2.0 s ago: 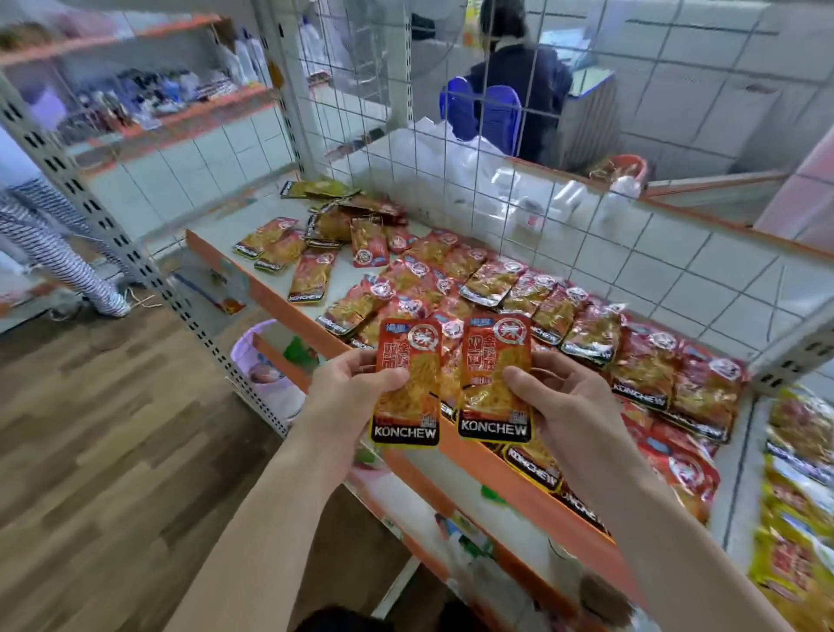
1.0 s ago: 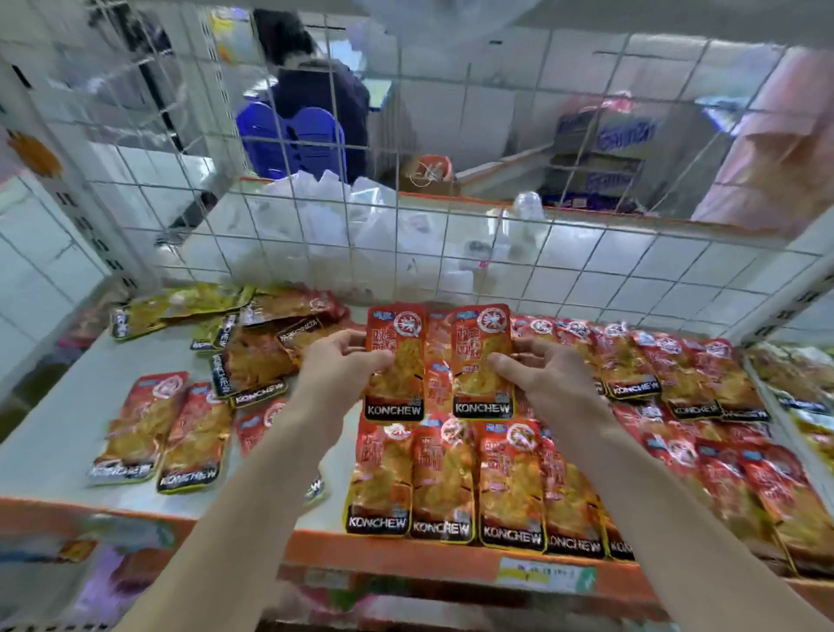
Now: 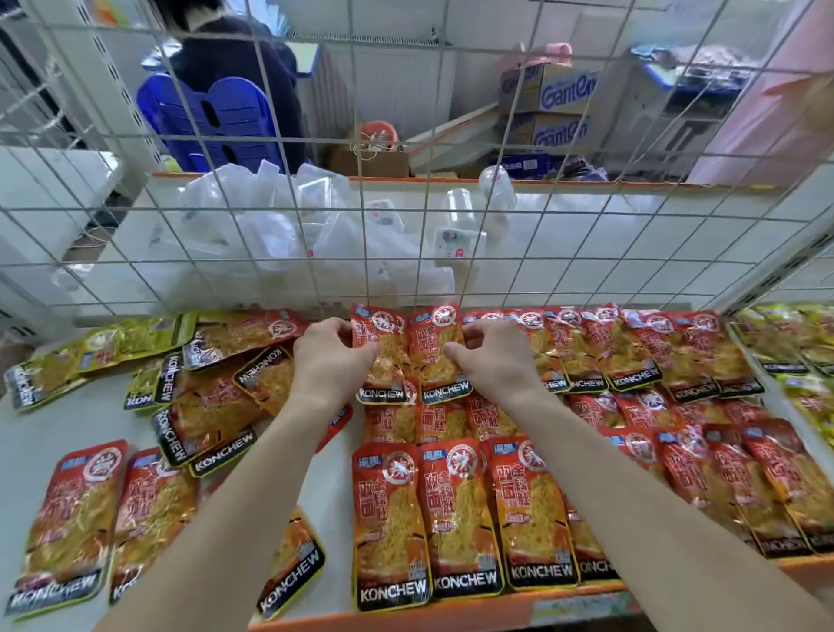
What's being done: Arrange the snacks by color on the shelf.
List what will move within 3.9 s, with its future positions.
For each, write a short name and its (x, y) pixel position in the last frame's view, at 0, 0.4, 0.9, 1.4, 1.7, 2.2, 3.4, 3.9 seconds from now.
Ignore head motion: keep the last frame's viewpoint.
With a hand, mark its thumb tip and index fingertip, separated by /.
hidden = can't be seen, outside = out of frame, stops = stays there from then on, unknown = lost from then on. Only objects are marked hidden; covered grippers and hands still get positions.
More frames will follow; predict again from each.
left hand: (376, 340)/(364, 334) (377, 337)/(366, 347) (385, 343)/(363, 329) (404, 394)/(394, 353) (406, 393)/(395, 352) (407, 392)/(396, 351) (300, 543)/(252, 491) (292, 622)/(205, 571)
right hand: (445, 341)/(457, 337) (443, 339)/(459, 323) (445, 343)/(456, 325) (435, 385)/(435, 357) (433, 382)/(432, 348) (434, 380)/(430, 345) (354, 486)/(323, 432) (353, 546)/(312, 481)

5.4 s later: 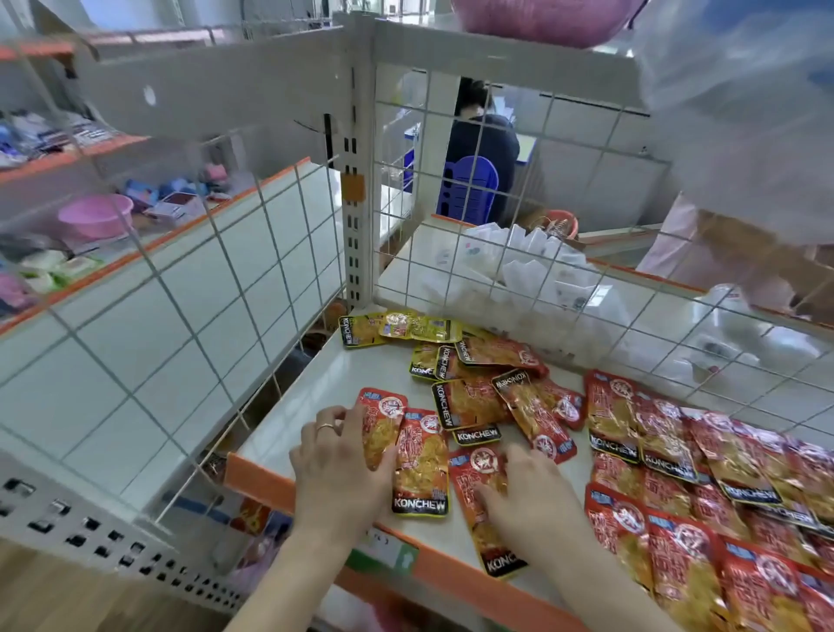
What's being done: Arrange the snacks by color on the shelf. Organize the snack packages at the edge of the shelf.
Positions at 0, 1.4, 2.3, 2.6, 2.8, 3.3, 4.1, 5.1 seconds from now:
red Konchew snack packet: (378, 425) (464, 455) (682, 524) (702, 500) (716, 481) (652, 463) (660, 447) (610, 418)
red Konchew snack packet: (482, 506) (603, 492) outside outside outside outside (814, 492) (770, 489)
left hand: (398, 442)/(364, 403) (510, 481)/(499, 453) (833, 566)/(807, 552) (821, 532)/(810, 517) (808, 497)/(805, 490) (757, 472)/(750, 467) (804, 464)/(804, 461) (770, 449)/(743, 453)
right hand: (475, 476)/(501, 456) (651, 505)/(641, 482) outside outside outside outside outside outside

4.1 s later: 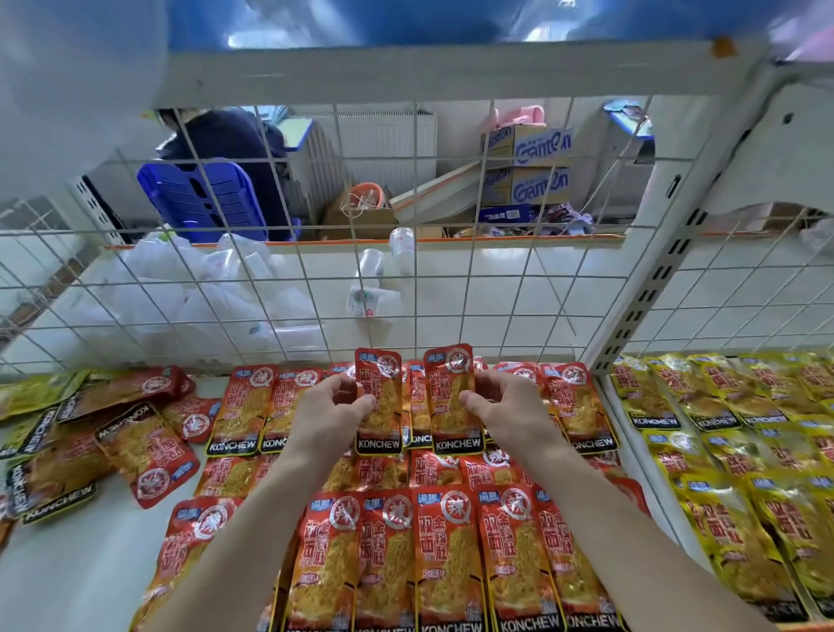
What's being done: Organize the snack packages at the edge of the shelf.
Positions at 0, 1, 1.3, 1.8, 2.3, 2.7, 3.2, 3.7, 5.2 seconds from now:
red Konchew snack packet: (378, 400) (352, 386) (356, 384) (356, 384) (356, 384) (356, 384) (356, 384) hidden hidden
left hand: (374, 394)/(371, 392) (369, 386)/(352, 398) (377, 391)/(351, 396) (403, 434)/(395, 387) (405, 430)/(394, 384) (495, 455)/(494, 385) outside/(710, 524) outside outside
right hand: (460, 390)/(455, 385) (440, 389)/(450, 368) (438, 395)/(448, 377) (416, 431)/(417, 385) (424, 420)/(426, 375) (522, 450)/(537, 401) outside/(819, 553) outside outside

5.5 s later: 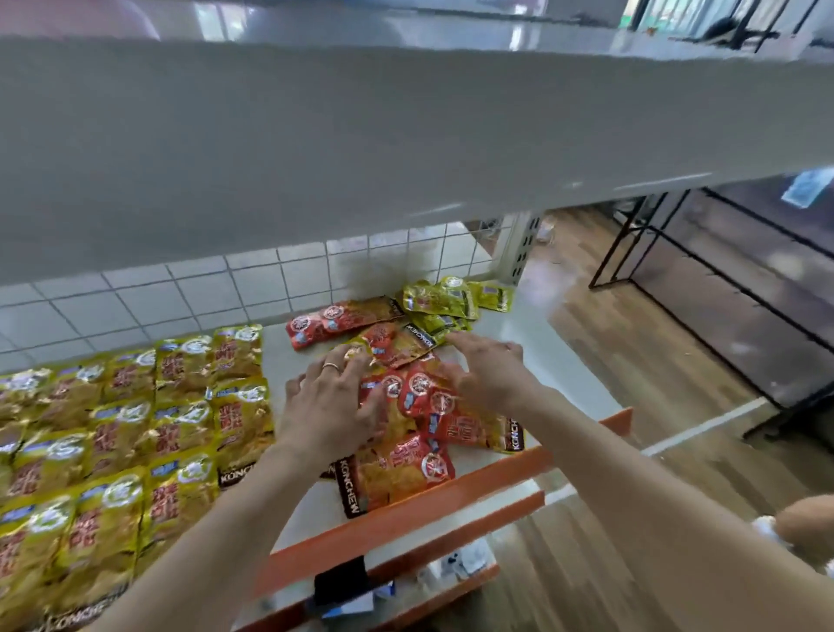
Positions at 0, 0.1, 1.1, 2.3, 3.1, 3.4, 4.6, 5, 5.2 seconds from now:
yellow Konchew snack packet: (358, 349) (358, 349) (358, 352) (362, 309) (288, 472) (179, 524) (123, 530) stops
yellow Konchew snack packet: (437, 300) (437, 300) (460, 319) (480, 324) (369, 421) (270, 470) (213, 502) (198, 512) (145, 524)
left hand: (384, 382)/(365, 347) (382, 374)/(361, 344) (380, 357)/(321, 353) (394, 311)/(335, 275) (283, 441)/(278, 437) (167, 496)/(169, 496) (117, 497)/(100, 503) (126, 510)/(120, 499) (117, 519)/(115, 495)
right hand: (441, 358)/(445, 329) (436, 353)/(438, 325) (447, 362)/(469, 341) (498, 333)/(505, 344) (377, 417)/(355, 409) (293, 457)/(271, 449) (240, 494)/(257, 434) (239, 506)/(254, 463) (239, 512)/(249, 473)

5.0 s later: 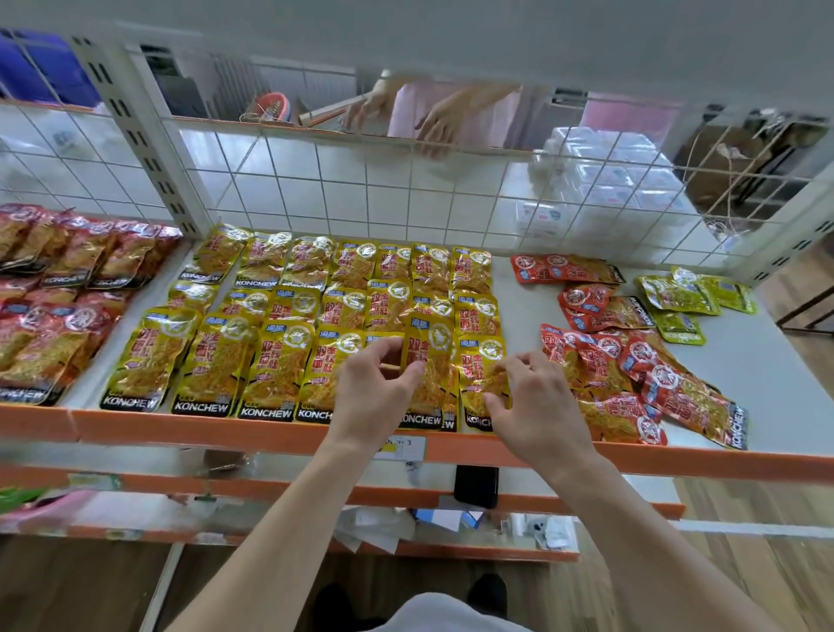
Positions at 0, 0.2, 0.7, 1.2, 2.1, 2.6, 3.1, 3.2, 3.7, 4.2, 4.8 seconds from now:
yellow Konchew snack packet: (426, 370) (421, 372) (373, 345) (255, 335) (202, 254) (217, 251) stops
yellow Konchew snack packet: (481, 381) (464, 377) stops
left hand: (422, 359)/(420, 349) (416, 363)/(408, 347) (361, 345)/(352, 317) (236, 331)/(242, 302) (191, 257)/(200, 229) (211, 269)/(210, 241) (203, 268)/(204, 246) (204, 271)/(202, 250) (362, 317)/(374, 296) (556, 378)/(558, 347) (692, 400)/(634, 357)
right hand: (484, 391)/(494, 364) (482, 396)/(490, 370) (428, 367)/(439, 327) (322, 340)/(328, 294) (234, 278)/(251, 241) (231, 275)/(251, 241) (232, 277)/(250, 241) (240, 282)/(259, 242) (417, 316)/(443, 280) (660, 382)/(679, 345) (682, 320)/(704, 347)

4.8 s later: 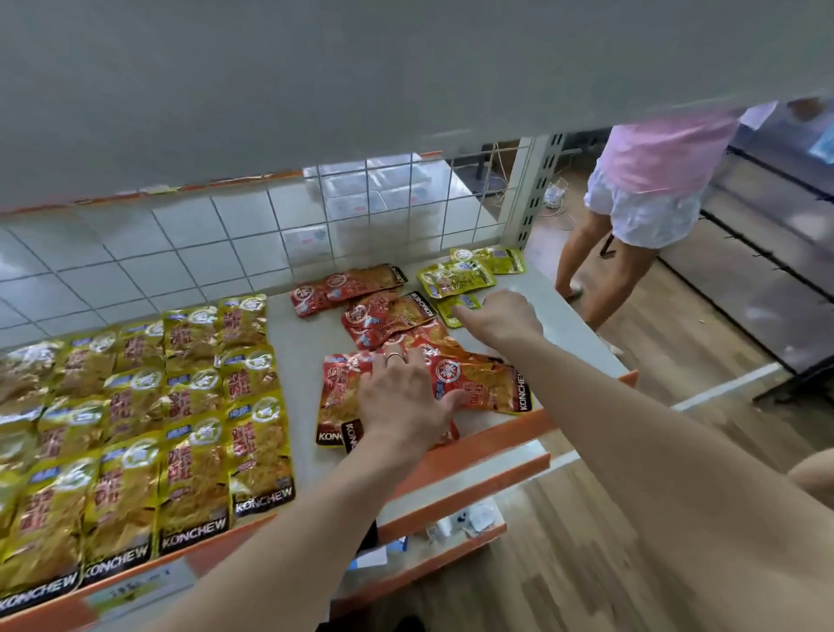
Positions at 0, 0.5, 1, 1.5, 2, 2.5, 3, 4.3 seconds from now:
red Konchew snack packet: (485, 384) (475, 381) (415, 391) (386, 392) (279, 410) (80, 467) outside outside
yellow Konchew snack packet: (456, 310) (458, 318) (492, 330) (489, 350) (384, 357) (177, 431) outside outside
left hand: (467, 386)/(414, 359) (439, 369)/(436, 376) (376, 361)/(370, 366) (380, 386)/(374, 373) (268, 394)/(262, 381) (71, 467)/(70, 448) outside outside
right hand: (453, 305)/(481, 323) (464, 319)/(477, 318) (509, 335)/(486, 338) (496, 374)/(469, 352) (390, 318)/(346, 345) (190, 427)/(174, 418) outside outside

